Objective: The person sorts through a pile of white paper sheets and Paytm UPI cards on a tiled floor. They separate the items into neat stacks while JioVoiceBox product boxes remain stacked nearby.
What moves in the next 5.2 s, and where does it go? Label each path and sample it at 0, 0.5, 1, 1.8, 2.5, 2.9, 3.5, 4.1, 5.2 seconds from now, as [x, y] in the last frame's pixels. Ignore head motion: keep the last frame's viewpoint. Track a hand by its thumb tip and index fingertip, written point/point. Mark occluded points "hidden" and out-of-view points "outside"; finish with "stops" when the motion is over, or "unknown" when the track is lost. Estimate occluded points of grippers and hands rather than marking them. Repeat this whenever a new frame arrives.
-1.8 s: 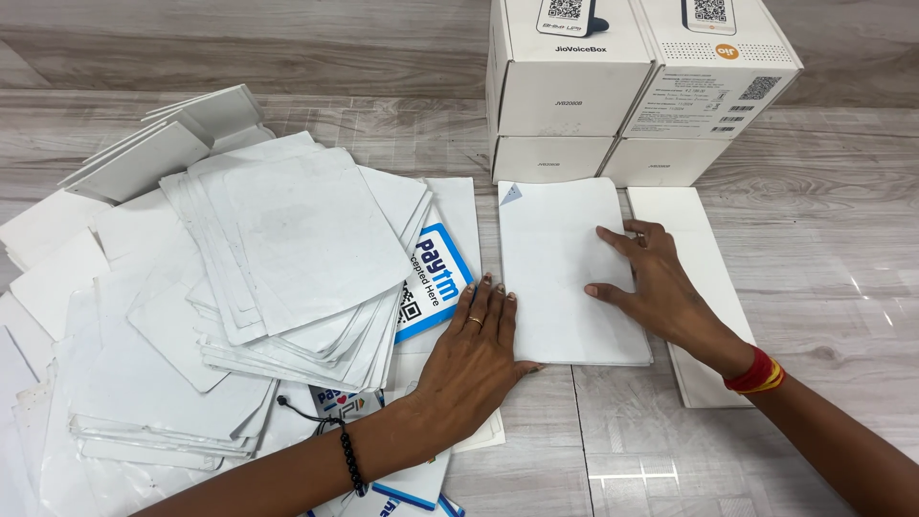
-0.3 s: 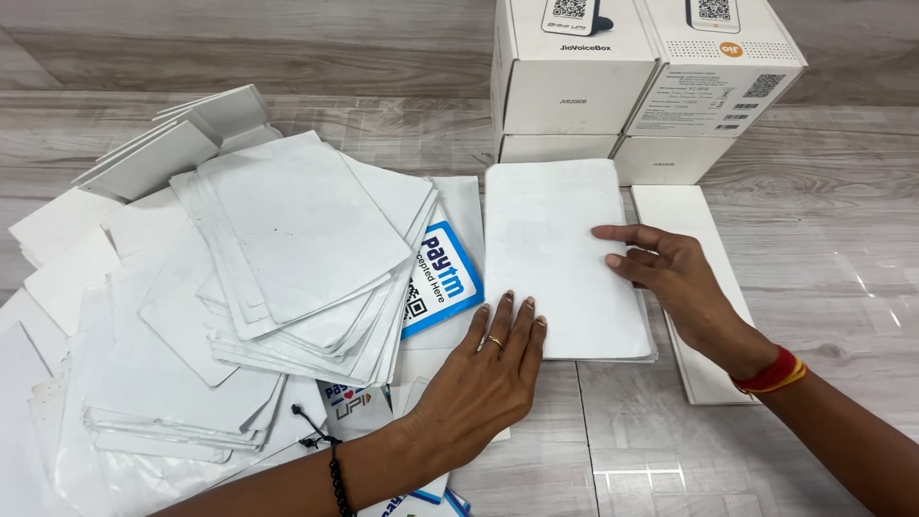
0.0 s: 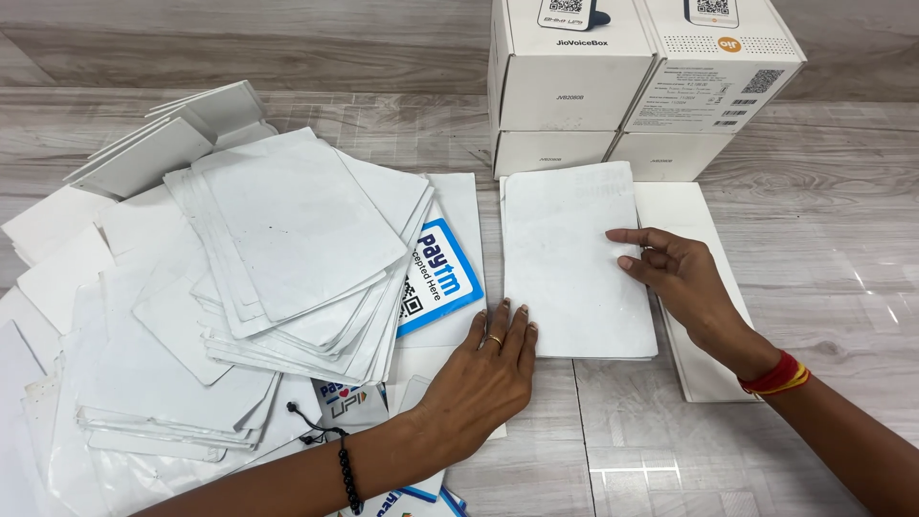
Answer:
white paper sheet with dark speck: [299, 224] [299, 224] [292, 226] [467, 278] [564, 270] [568, 266] [555, 258] [555, 258] hidden
white paper sheet: hidden hidden hidden [284, 214] [284, 214] [284, 214] [276, 216] [387, 260] [567, 263]
left hand: [484, 378]/[526, 326] [485, 380]/[522, 330] [404, 269]/[394, 230] [517, 382]/[536, 338] [514, 379]/[541, 346] [505, 369]/[531, 334] [378, 241]/[362, 246] [435, 350]/[445, 320] [498, 381]/[518, 339]
right hand: [620, 265]/[609, 240] [605, 274]/[607, 246] [562, 293]/[564, 250] [534, 284]/[524, 246] [612, 289]/[607, 245] [606, 285]/[605, 240] [565, 277]/[558, 249] [520, 279]/[504, 262] [614, 267]/[608, 243]

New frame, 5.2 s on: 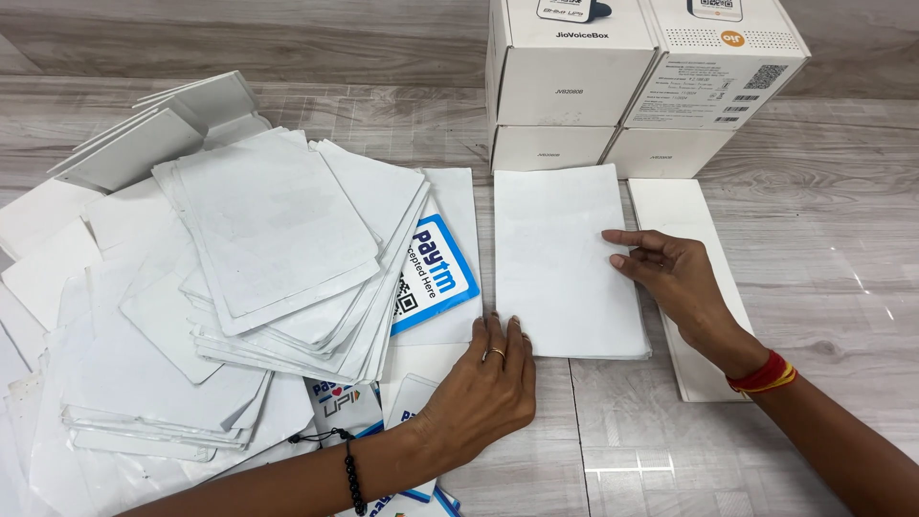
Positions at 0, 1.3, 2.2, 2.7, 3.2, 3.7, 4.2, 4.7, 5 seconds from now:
white paper sheet with creased corner: [276, 223] [329, 247] [562, 259] [569, 263] [559, 259] [559, 259] [559, 259] hidden hidden
white paper sheet: hidden [230, 242] [230, 242] [230, 242] [249, 233] [375, 279] [471, 298] [567, 265] [574, 264]
left hand: [494, 379]/[515, 337] [402, 323]/[408, 295] [514, 385]/[542, 340] [503, 373]/[535, 332] [351, 305]/[359, 248] [436, 362]/[458, 315] [541, 402]/[553, 359] [500, 383]/[525, 336] [505, 382]/[530, 338]
right hand: [613, 266]/[607, 242] [501, 292]/[496, 268] [616, 273]/[610, 246] [619, 268]/[616, 243] [582, 276]/[586, 246] [520, 289]/[511, 271] [543, 297]/[534, 265] [621, 266]/[612, 233] [620, 263]/[612, 233]

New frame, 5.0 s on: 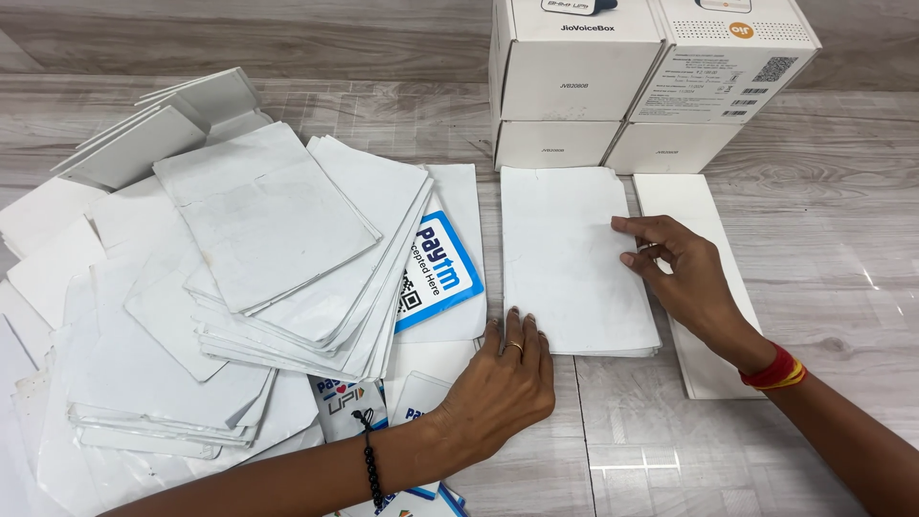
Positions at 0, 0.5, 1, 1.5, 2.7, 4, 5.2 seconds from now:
creased white paper sheet: [267, 217] [267, 217] [249, 222] [257, 214] [577, 262] [567, 257] [567, 257]
white paper sheet: hidden hidden hidden hidden [263, 211] [292, 217] [311, 217]
left hand: [508, 378]/[533, 334] [369, 264]/[367, 228] [352, 250]/[333, 259] [334, 243]/[334, 247] [523, 372]/[545, 333] [379, 252]/[378, 255] [395, 257]/[392, 256]
right hand: [623, 259]/[615, 229] [597, 274]/[598, 232] [558, 287]/[555, 248] [553, 292]/[549, 257] [620, 267]/[619, 228] [556, 290]/[552, 251] [522, 307]/[509, 274]

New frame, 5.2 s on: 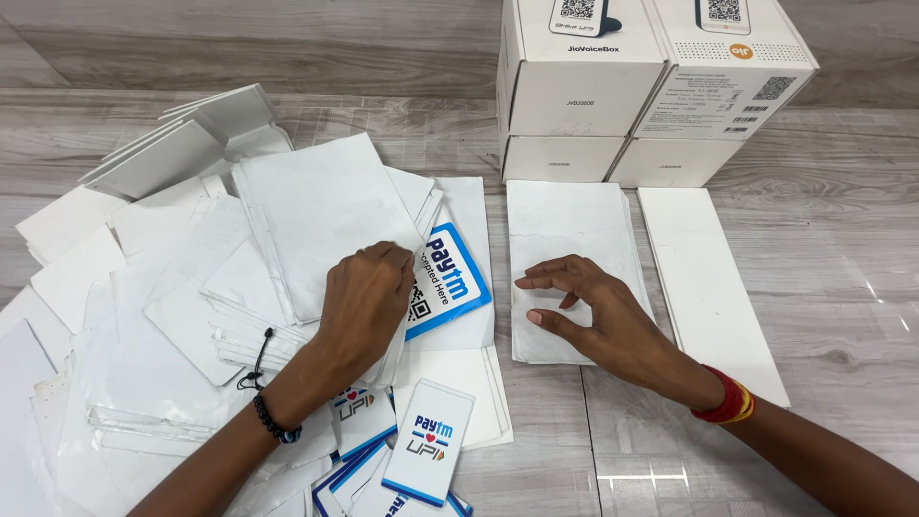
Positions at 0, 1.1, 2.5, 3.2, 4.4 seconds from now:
white paper sheet: [327, 225] [411, 253] [581, 272] [575, 266] hidden
white paper sheet: hidden [316, 228] [316, 228] [360, 229] [585, 270]
left hand: [407, 265]/[404, 264] [429, 307]/[414, 275] [527, 264]/[501, 228] [429, 311]/[421, 264] [506, 384]/[540, 347]
right hand: [532, 316]/[520, 284] [463, 259]/[479, 206] [625, 285]/[638, 245] [536, 299]/[535, 262] [626, 273]/[620, 251]

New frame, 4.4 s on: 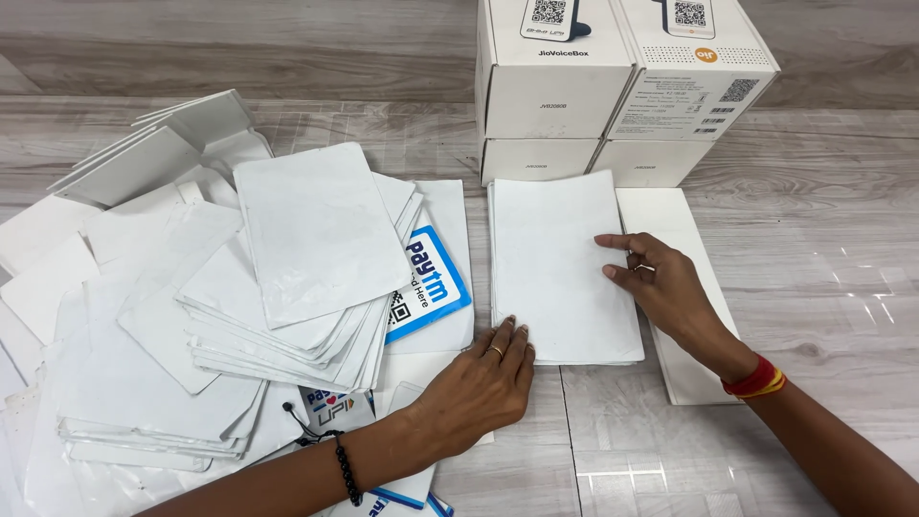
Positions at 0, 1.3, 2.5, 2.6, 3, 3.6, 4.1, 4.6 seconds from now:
white paper sheet: [564, 269] [571, 237] hidden hidden hidden hidden hidden hidden
white paper sheet: [322, 233] [463, 278] [566, 272] [566, 272] [566, 272] hidden hidden hidden
white paper sheet: hidden [318, 229] [407, 244] [440, 255] [510, 294] [569, 272] [559, 274] [559, 274]
white paper sheet with center fold: hidden hidden [295, 249] [295, 249] [295, 249] [295, 249] [304, 245] [313, 239]
left hand: [490, 384]/[523, 346] [503, 394]/[525, 346] [433, 303]/[459, 268] [461, 310]/[491, 277] [558, 375]/[580, 336] [392, 281]/[367, 224] [364, 290]/[344, 251] [351, 283]/[360, 279]
right hand: [605, 272]/[599, 251] [534, 300]/[526, 279] [619, 287]/[619, 259] [615, 280]/[610, 255] [584, 291]/[572, 267] [616, 277]/[614, 243] [589, 293]/[601, 240] [579, 290]/[581, 245]

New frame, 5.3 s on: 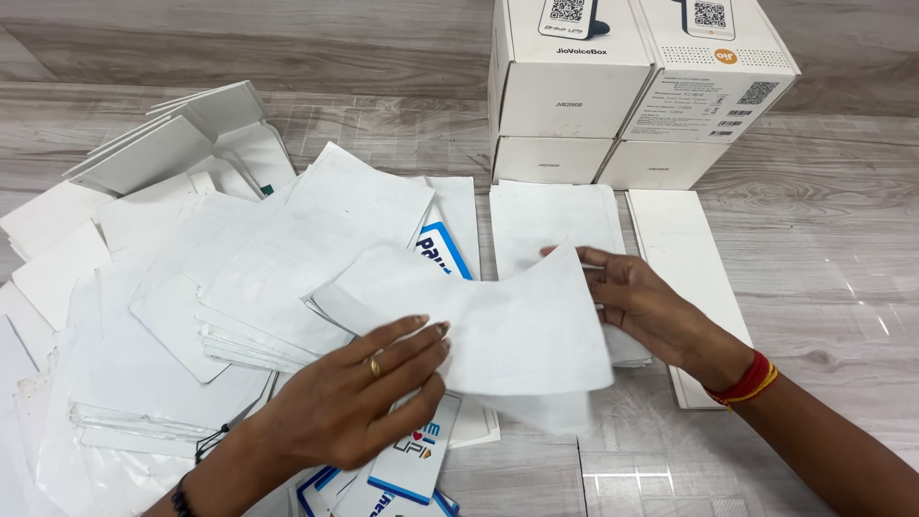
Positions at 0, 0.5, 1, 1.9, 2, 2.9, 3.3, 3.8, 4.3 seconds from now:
white paper sheet with center fold: [467, 319] [401, 298] [499, 238] [569, 276] [569, 276] [572, 270] stops
white paper sheet: [543, 412] [462, 448] [396, 351] [395, 309] [395, 309] [395, 309] [387, 311] [380, 317] [373, 317]
left hand: [432, 403]/[432, 378] [366, 441]/[368, 402] [411, 335]/[408, 273] [534, 375]/[485, 301] [537, 378]/[490, 293] [528, 368]/[502, 296] [506, 398]/[480, 328] [482, 412]/[457, 354] [479, 410]/[458, 353]
right hand: [576, 275]/[555, 265] [521, 350]/[525, 326] [609, 325]/[596, 326] [641, 381]/[659, 327] [644, 393]/[655, 333] [622, 375]/[613, 325] [581, 375]/[573, 331] [501, 368]/[502, 346] [476, 368]/[473, 325]

